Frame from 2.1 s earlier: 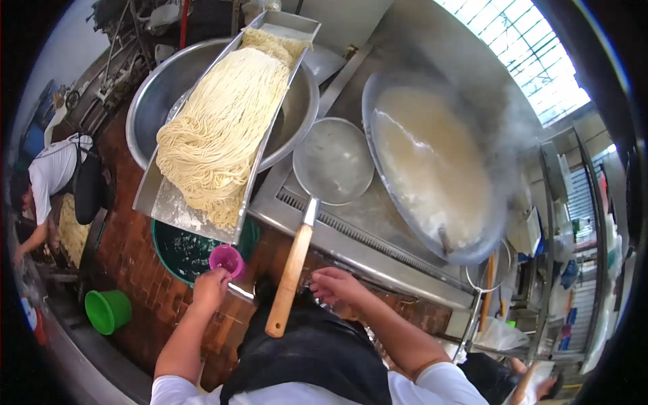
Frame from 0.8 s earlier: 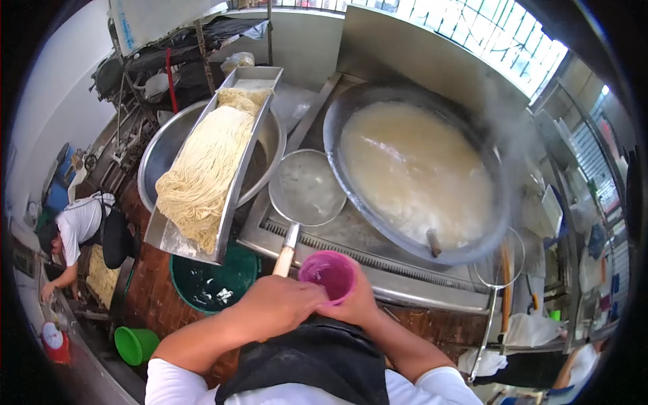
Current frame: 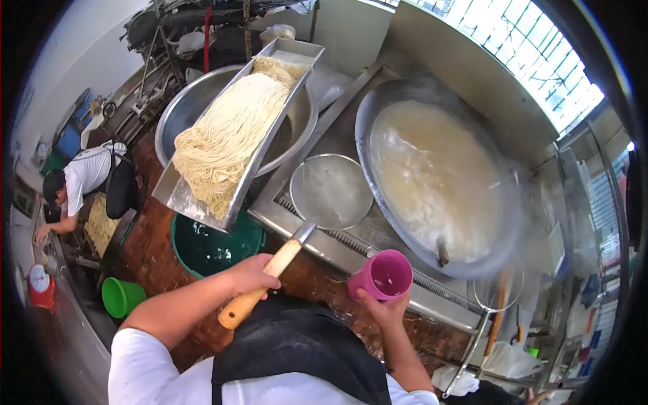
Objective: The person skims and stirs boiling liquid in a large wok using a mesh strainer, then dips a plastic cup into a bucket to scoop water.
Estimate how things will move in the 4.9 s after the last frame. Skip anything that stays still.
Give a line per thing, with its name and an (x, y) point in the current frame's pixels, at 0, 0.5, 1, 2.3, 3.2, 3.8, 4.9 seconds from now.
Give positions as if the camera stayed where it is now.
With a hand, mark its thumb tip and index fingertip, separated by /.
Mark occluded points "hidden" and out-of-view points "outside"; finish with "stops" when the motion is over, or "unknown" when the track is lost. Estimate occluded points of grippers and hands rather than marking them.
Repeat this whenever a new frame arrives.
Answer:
pink plastic cup: (382, 276) (393, 274) (402, 271) (391, 207) (386, 215) (439, 270) (486, 391)
mesh strainer with wooden handle: (307, 229) (298, 230) (299, 243) (314, 243) (309, 242) (315, 248) (479, 313)
left hand: (279, 287)/(281, 272) (260, 277)/(265, 268) (240, 300)/(253, 289) (240, 309)/(272, 293) (227, 312)/(264, 294) (244, 319)/(267, 289) (452, 341)/(456, 327)
right hand: (356, 294)/(391, 263) (371, 288)/(404, 263) (381, 282)/(413, 259) (373, 212)/(395, 189) (367, 231)/(395, 199) (425, 268)/(447, 249) (487, 391)/(496, 388)

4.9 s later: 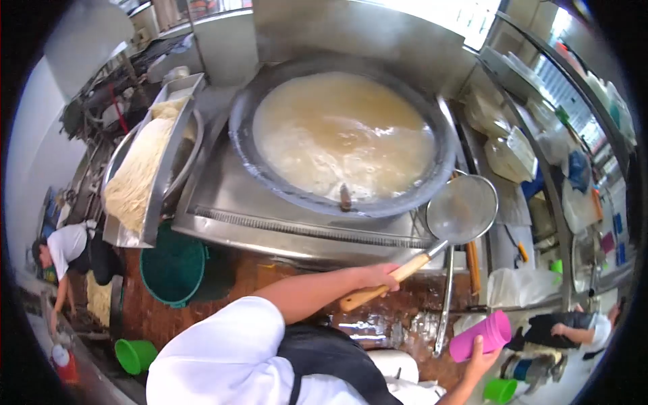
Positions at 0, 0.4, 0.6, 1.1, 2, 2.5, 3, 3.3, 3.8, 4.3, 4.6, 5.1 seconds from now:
pink plastic cup: (481, 336) (472, 327) (468, 321) (445, 275) (208, 276) (193, 280) (187, 274) (183, 270) (201, 257) (200, 211) (223, 115) (223, 90)
mesh strainer with wooden handle: (437, 248) (423, 241) (423, 240) (419, 241) stops
left hand: (399, 289)/(407, 272) (388, 291)/(378, 278) (380, 283)/(371, 282) (353, 287)/(347, 273) (188, 286)/(190, 283) (180, 275)/(185, 279) (187, 269)/(183, 264) (178, 272)/(177, 270) (176, 271)/(180, 267) (151, 242)/(146, 213) (163, 258)/(165, 243) (185, 234)/(185, 221)
right hand: (480, 337)/(496, 329) (468, 328)/(487, 318) (466, 323)/(484, 311) (435, 284)/(459, 268) (200, 295)/(212, 268) (232, 316)/(250, 308) (232, 307)/(250, 301) (221, 298)/(235, 289) (182, 279)/(195, 246) (166, 224)/(180, 195) (196, 111)/(208, 110) (193, 93)/(205, 89)

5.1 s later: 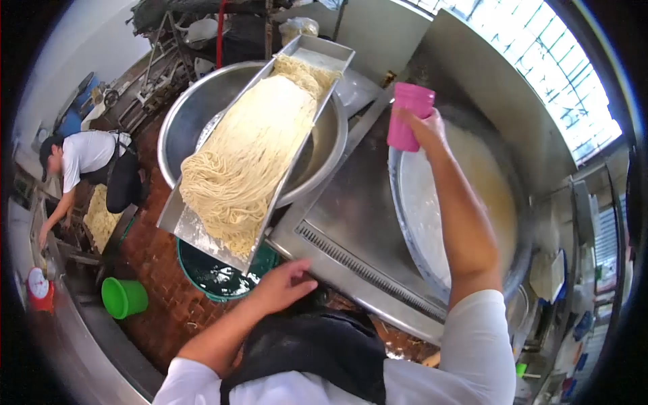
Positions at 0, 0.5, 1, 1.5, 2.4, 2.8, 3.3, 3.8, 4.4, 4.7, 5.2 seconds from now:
pink plastic cup: (409, 116) (375, 243) (358, 243) (368, 259) (244, 291) (236, 266) stops
left hand: (313, 286)/(308, 261) (362, 211)/(366, 214) (341, 235)/(359, 249) (363, 273)/(353, 230) (244, 297)/(219, 277) (205, 276)/(208, 276) (234, 295)/(232, 293) (265, 307)/(258, 305) (251, 355)/(246, 357) (260, 337)/(254, 339) (255, 347)/(250, 352)
right hand: (396, 111)/(404, 110) (364, 263)/(388, 233) (344, 261)/(368, 229) (354, 239)/(345, 236) (385, 265)/(384, 270) (361, 295)/(363, 294) (351, 346)/(355, 343) (375, 364)/(375, 360) (389, 353)/(389, 352) (381, 356)/(379, 356) (381, 364)/(379, 365)

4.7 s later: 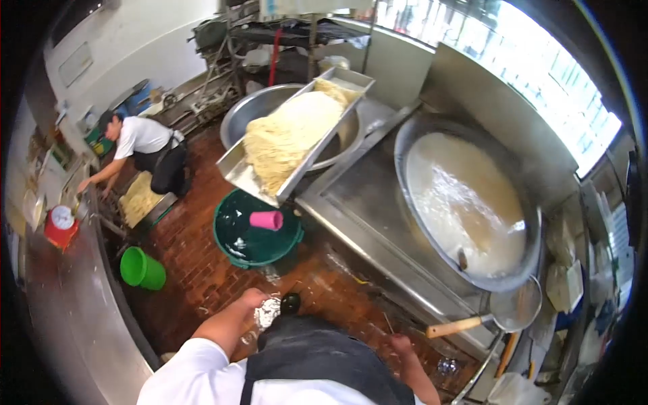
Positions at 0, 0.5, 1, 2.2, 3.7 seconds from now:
left hand: (271, 299)/(264, 303) (263, 314)/(256, 320) (277, 311)/(270, 313) (270, 309)/(264, 319) (374, 318)/(393, 278)
right hand: (388, 340)/(385, 341) (388, 356)/(386, 359) (387, 353)/(385, 356) (389, 356)/(386, 360) (398, 327)/(435, 305)

